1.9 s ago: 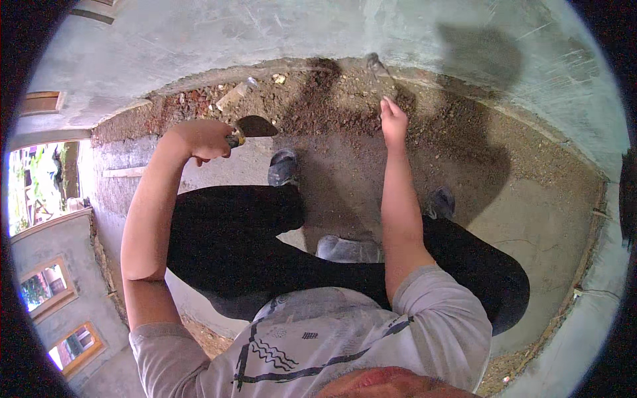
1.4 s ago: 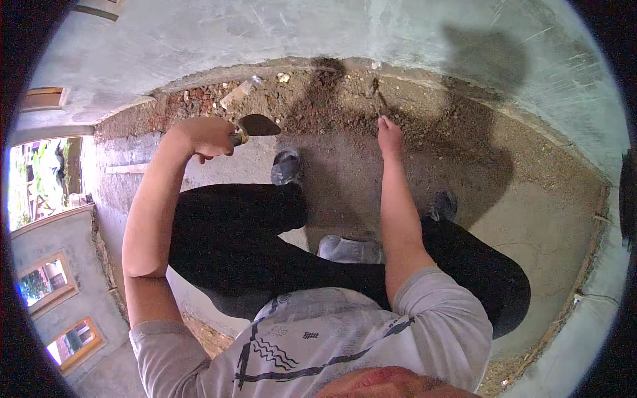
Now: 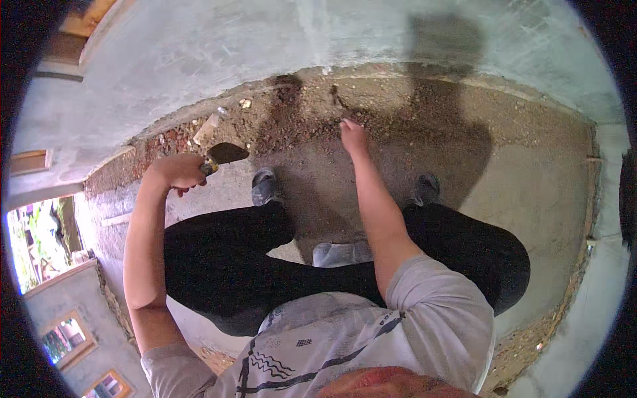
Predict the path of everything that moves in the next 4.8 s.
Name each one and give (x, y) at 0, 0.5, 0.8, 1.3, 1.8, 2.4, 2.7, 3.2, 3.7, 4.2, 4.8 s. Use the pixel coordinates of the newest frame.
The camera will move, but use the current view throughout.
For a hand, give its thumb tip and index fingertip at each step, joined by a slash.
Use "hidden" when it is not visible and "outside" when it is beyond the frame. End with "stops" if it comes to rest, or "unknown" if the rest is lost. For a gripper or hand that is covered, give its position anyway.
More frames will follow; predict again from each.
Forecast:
trowel with yellow and black handle: (219, 157) (225, 138) (237, 112) (277, 122) (398, 120) (405, 115) (342, 108) (420, 111) (383, 98) (375, 107) (339, 106)
hammer with orange handle: (341, 108) (298, 146) (304, 157) stops
left hand: (203, 183)/(195, 178) (208, 168)/(203, 159) (230, 148)/(226, 128) (238, 173)/(230, 159) (238, 168)/(229, 154) (244, 174)/(235, 161) (247, 168)/(239, 151) (236, 168)/(226, 158) (242, 166)/(229, 159) (258, 228)/(251, 215) (254, 284)/(256, 270)
right hand: (340, 123)/(343, 121) (299, 148)/(304, 144) (239, 131)/(229, 137) (280, 132)/(281, 136) (405, 128)/(401, 132) (398, 121)/(401, 126) (348, 118)/(350, 123) (418, 116)/(417, 120) (374, 119)/(384, 112) (373, 123)/(382, 117) (340, 121)/(346, 112)

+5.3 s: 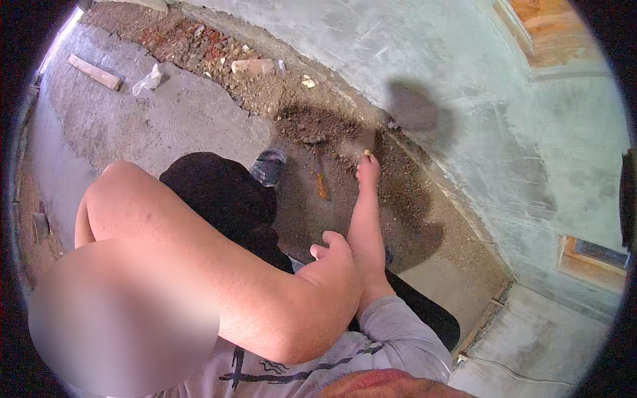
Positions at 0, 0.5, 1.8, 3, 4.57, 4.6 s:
trowel with yellow and black handle: (366, 147) (389, 176) (370, 152) (386, 192) (317, 123) (315, 126)
left hand: (316, 305)/(314, 286) (312, 308)/(312, 287) (306, 325)/(317, 298) (311, 303)/(324, 280) (318, 296)/(322, 277) (317, 297)/(322, 277)
right hand: (364, 155)/(362, 155) (374, 177)/(381, 175) (346, 149)/(353, 148) (360, 193)/(375, 191) (292, 143)/(308, 131) (292, 145)/(309, 133)

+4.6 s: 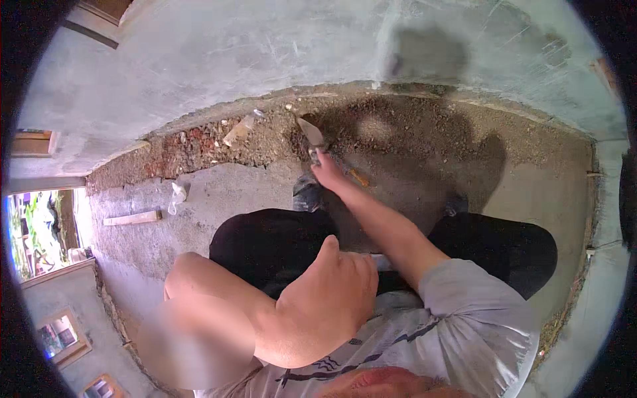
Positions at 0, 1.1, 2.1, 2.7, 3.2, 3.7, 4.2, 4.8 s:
trowel with yellow and black handle: (314, 139) (305, 159) stops
hammer with orange handle: (350, 172) (347, 160) (425, 132) (428, 126) (443, 99) (430, 118) (424, 126) (432, 134)
left hand: (349, 292)/(348, 273) (345, 241)/(334, 231) (328, 220)/(316, 213) (315, 200)/(301, 197) (310, 203)/(298, 199) (305, 204)/(297, 198) (302, 204)/(296, 199) (313, 203)/(299, 200)
right hand: (312, 165)/(318, 146) (353, 166)/(358, 167) (419, 139)/(420, 140) (419, 140)/(421, 138) (431, 120)/(433, 114) (423, 130)/(423, 131) (418, 138)/(418, 138) (427, 143)/(428, 144)

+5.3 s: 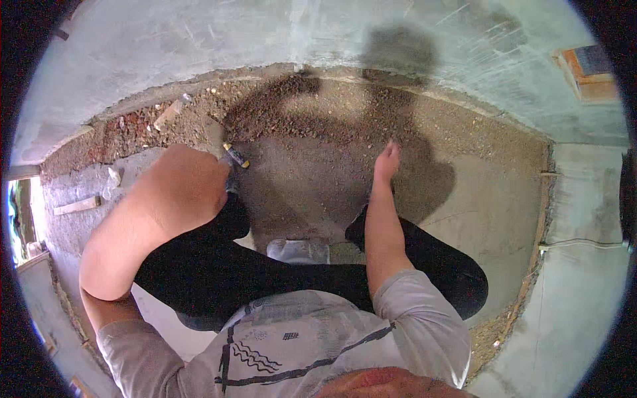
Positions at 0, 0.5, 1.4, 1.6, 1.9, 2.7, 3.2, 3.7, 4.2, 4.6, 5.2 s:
trowel with yellow and black handle: (225, 142) (225, 142) (225, 142) (225, 142) (225, 142) (225, 142) (225, 142) (225, 142) (225, 142) (228, 142) (215, 128)
hammer with orange handle: (392, 131) (419, 121) (381, 76) (336, 93) (330, 107) (348, 119) (340, 129) (360, 103) (376, 56) (297, 139) (298, 126)
left hand: (211, 193)/(205, 185) (202, 197)/(196, 188) (203, 208)/(196, 208) (202, 203)/(195, 205) (210, 195)/(201, 197) (209, 250)/(208, 243) (203, 251)/(203, 245) (206, 245)/(205, 240) (166, 141)/(177, 137) (250, 172)/(247, 159) (232, 152)/(222, 148)
right hand: (390, 142)/(393, 141) (409, 137)/(407, 134) (372, 100)/(367, 95) (334, 110)/(337, 106) (329, 114)/(330, 116) (347, 126)/(345, 131) (341, 135)/(345, 132) (357, 114)/(353, 116) (368, 83)/(360, 85) (301, 145)/(305, 139) (302, 135)/(307, 129)

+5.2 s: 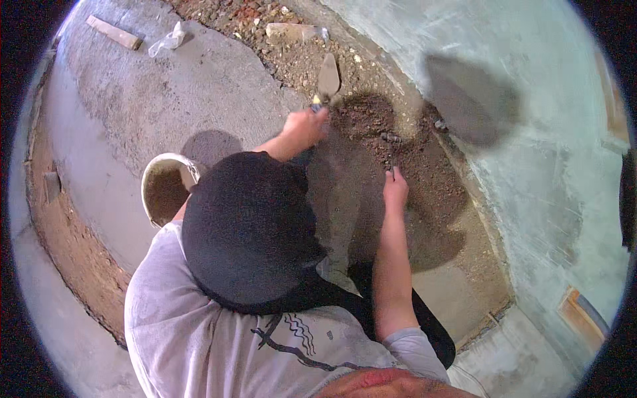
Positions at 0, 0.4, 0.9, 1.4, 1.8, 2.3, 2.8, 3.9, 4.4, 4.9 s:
trowel with yellow and black handle: (323, 88) (300, 65) (317, 65) (324, 46) (339, 47) (343, 71) (347, 81) (336, 112) (326, 105) (363, 113)
hammer with orange handle: (390, 159) (388, 168) (383, 172) (382, 179) (382, 179) (380, 176) (380, 175) (369, 92) (364, 124) (395, 136)
left hand: (324, 129)/(317, 116) (286, 77)/(282, 82) (299, 71)/(289, 68) (316, 56)/(305, 48) (331, 58)/(320, 47) (328, 79)/(323, 67) (334, 91)/(329, 78) (318, 134)/(317, 120) (312, 127)/(310, 112) (349, 130)/(347, 117)
right hand: (388, 171)/(394, 167) (381, 180)/(389, 175) (377, 187)/(385, 183) (376, 191)/(384, 186) (374, 190)/(382, 186) (375, 190)/(384, 185) (374, 189)/(382, 186) (368, 117)/(372, 105) (364, 145)/(369, 134) (394, 150)/(394, 145)

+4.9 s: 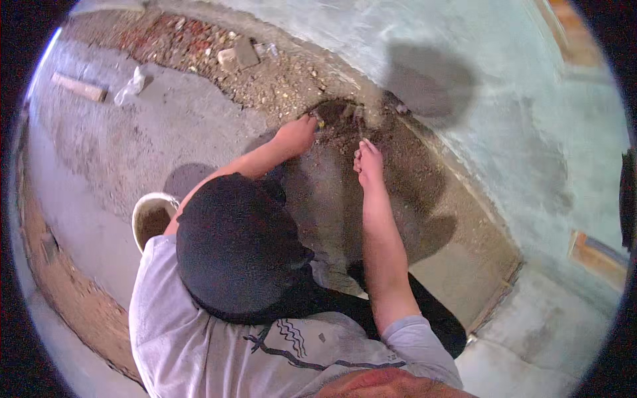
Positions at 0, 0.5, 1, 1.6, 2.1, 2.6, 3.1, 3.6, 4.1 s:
trowel with yellow and black handle: (324, 115) (316, 128) stops
hammer with orange handle: (360, 130) (369, 148) (350, 146) (363, 149) (392, 130) (385, 130) (363, 156) (377, 151) (394, 131)
left hand: (314, 135)/(310, 123) (302, 154)/(301, 135) stops
right hand: (362, 143)/(362, 139) (364, 166)/(369, 158) (348, 155)/(347, 153) (363, 166)/(359, 164) (389, 156)/(384, 150) (385, 149)/(380, 148) (363, 168)/(361, 165) (371, 167)/(373, 160) (391, 156)/(389, 149)

